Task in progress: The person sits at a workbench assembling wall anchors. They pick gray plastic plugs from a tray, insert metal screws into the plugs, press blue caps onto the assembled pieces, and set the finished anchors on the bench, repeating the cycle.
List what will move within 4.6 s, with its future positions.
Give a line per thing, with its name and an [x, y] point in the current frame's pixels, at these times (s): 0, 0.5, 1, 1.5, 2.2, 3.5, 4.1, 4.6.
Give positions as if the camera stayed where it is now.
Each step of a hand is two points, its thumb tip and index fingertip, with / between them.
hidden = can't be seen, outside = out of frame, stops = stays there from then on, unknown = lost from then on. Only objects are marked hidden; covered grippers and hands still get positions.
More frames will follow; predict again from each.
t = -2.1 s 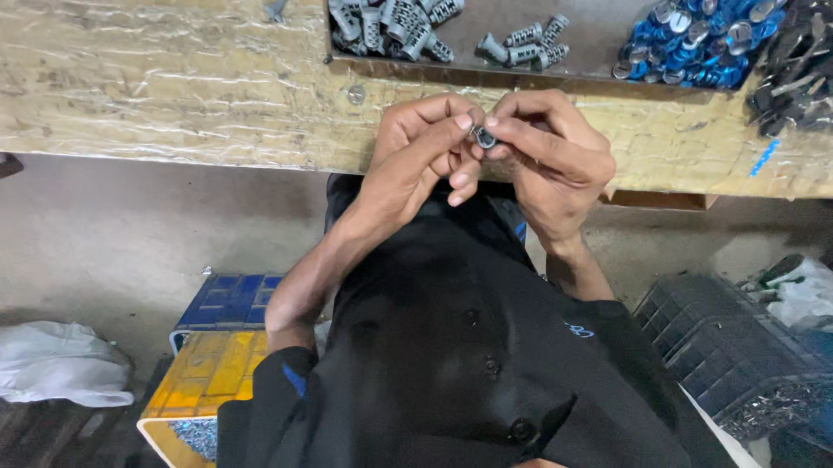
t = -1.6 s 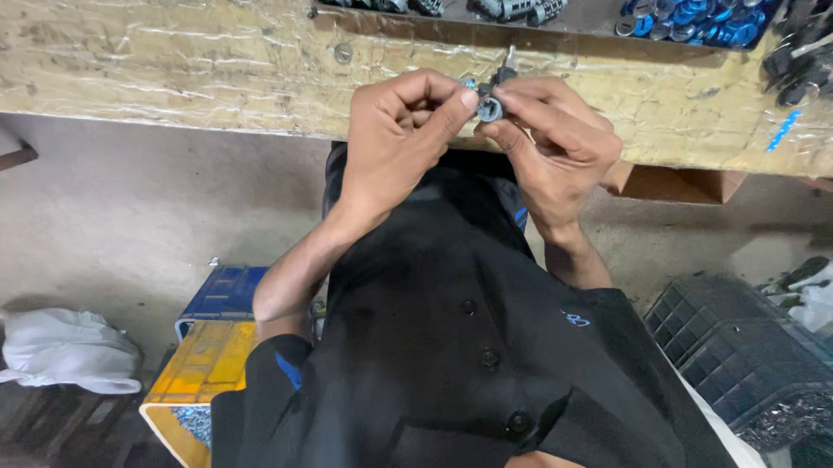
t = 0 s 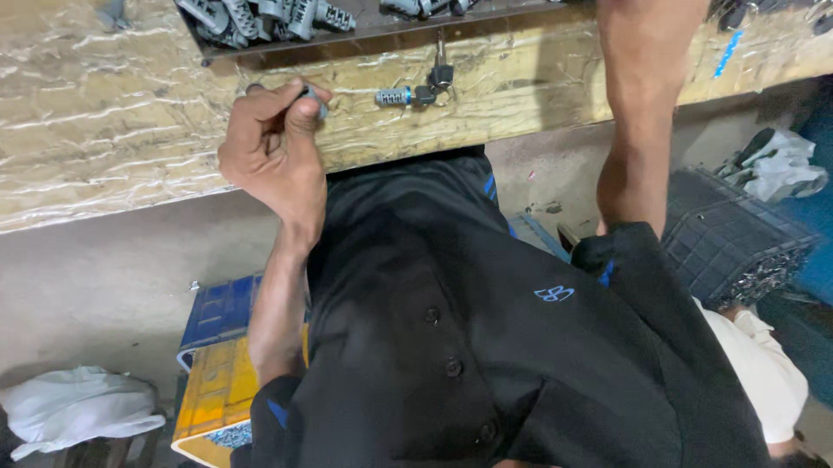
gray cylindrical plug: [316, 104] [312, 79] [389, 137] [430, 227] [362, 149] hidden hidden hidden
blue cap: hidden hidden hidden hidden [372, 144] [417, 153] [425, 157] [430, 161]
left hand: [312, 95]/[301, 91] [316, 76]/[298, 73] [376, 132]/[374, 135] [437, 212]/[425, 201] [384, 148]/[377, 133] [426, 163]/[424, 143] [455, 188]/[464, 180] [431, 173]/[435, 160]

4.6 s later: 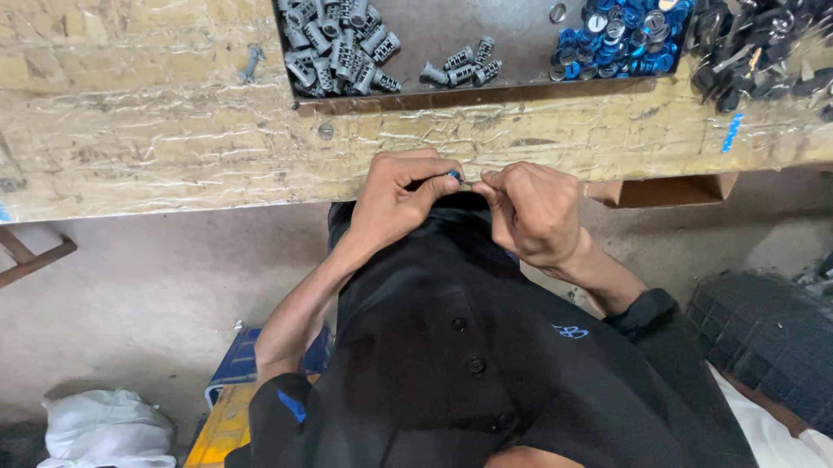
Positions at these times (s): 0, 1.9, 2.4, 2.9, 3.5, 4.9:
left hand: [455, 185]/[460, 175] [404, 116]/[409, 129] [408, 121]/[410, 117] [391, 113]/[391, 113] [426, 133]/[420, 134] [398, 117]/[394, 116]

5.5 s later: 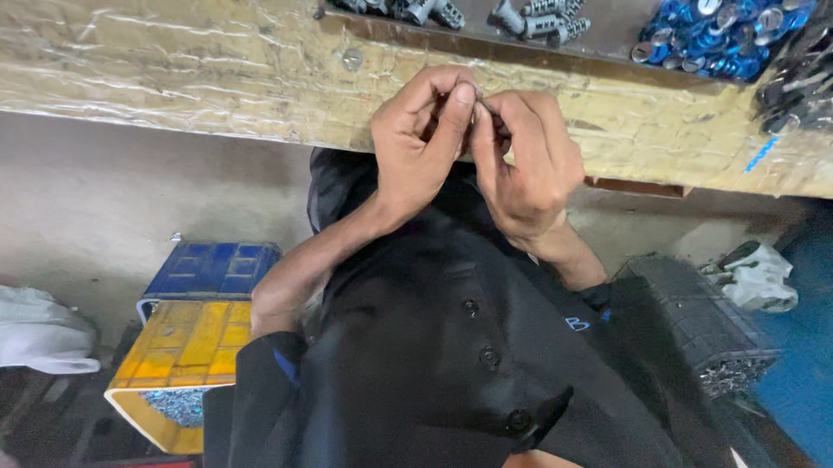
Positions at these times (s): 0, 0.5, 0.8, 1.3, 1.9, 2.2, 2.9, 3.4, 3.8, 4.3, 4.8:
gray cylindrical plug: hidden hidden hidden hidden [522, 35] [506, 127] [483, 138] [463, 135] [455, 75] [451, 78] [492, 120]
left hand: [465, 92]/[475, 90] [456, 99]/[465, 100] [454, 99]/[465, 97] [403, 82]/[414, 88] [444, 79]/[457, 97] [480, 118]/[482, 137] [481, 130]/[471, 128] [468, 115]/[464, 114] [460, 69]/[446, 62] [456, 69]/[445, 58] [485, 118]/[480, 109]
right hand: [483, 107]/[495, 101] [470, 107]/[483, 103] [460, 106]/[473, 84] [471, 13]/[479, 8] [539, 30]/[533, 17] [501, 139]/[518, 110] [481, 147]/[497, 130] [675, 85]/[677, 80] [692, 52]/[695, 48] [690, 45]/[697, 39] [571, 99]/[579, 92]

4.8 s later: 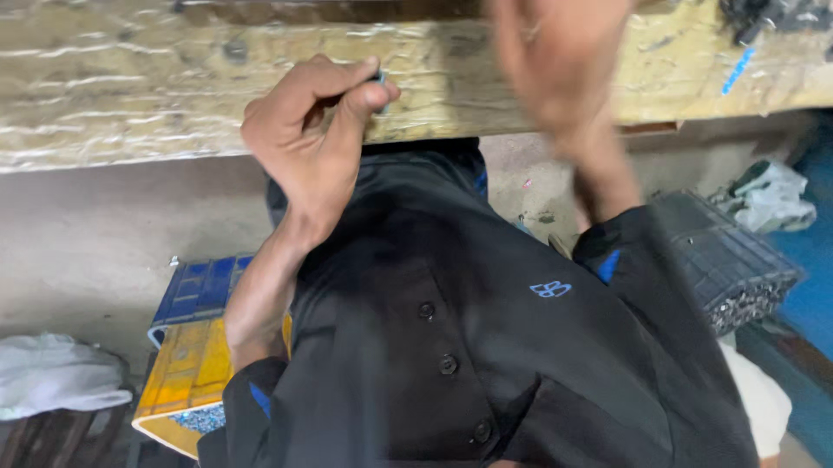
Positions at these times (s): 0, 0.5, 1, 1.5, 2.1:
gray cylindrical plug: [381, 90] [387, 182] hidden hidden hidden
blue cap: hidden hidden [374, 79] [368, 55] [363, 66]
left hand: [374, 88]/[365, 80] [391, 161]/[387, 139] [374, 75]/[369, 66] [371, 57]/[362, 45] [371, 69]/[365, 59]
right hand: [464, 50]/[469, 39] [383, 197]/[414, 146] [568, 79]/[579, 75] [624, 63]/[639, 62] [676, 91]/[667, 89]

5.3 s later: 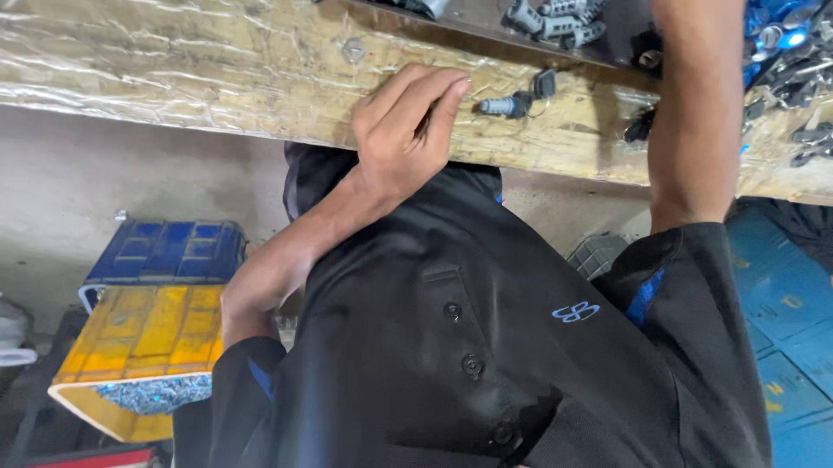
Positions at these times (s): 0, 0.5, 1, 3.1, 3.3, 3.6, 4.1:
left hand: [458, 82]/[455, 76] [451, 73]/[446, 70] [446, 88]/[446, 97] [447, 68]/[440, 72] [436, 60]/[442, 69] [476, 100]/[485, 115] [482, 129]/[489, 146]

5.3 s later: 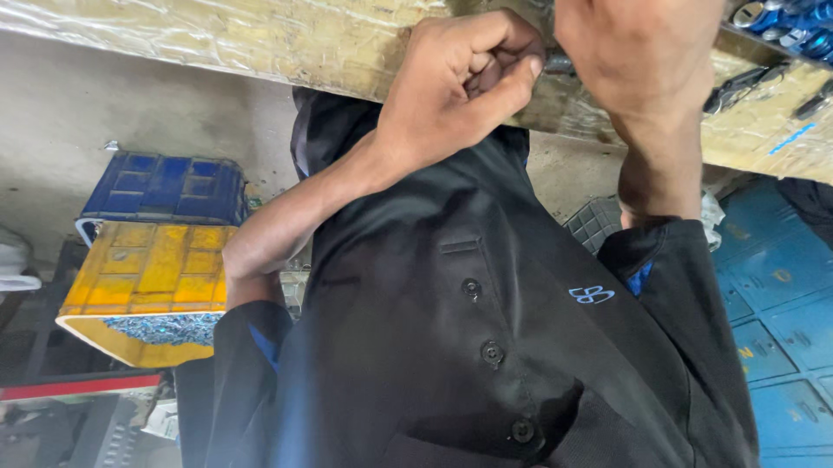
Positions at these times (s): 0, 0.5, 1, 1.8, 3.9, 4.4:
gray cylindrical plug: hidden hidden hidden [567, 126] [516, 68] [524, 182]
left hand: [536, 64]/[529, 72] [531, 64]/[520, 73] [529, 63]/[530, 80] [543, 117]/[524, 125] [519, 54]/[512, 40] [544, 164]/[530, 148]

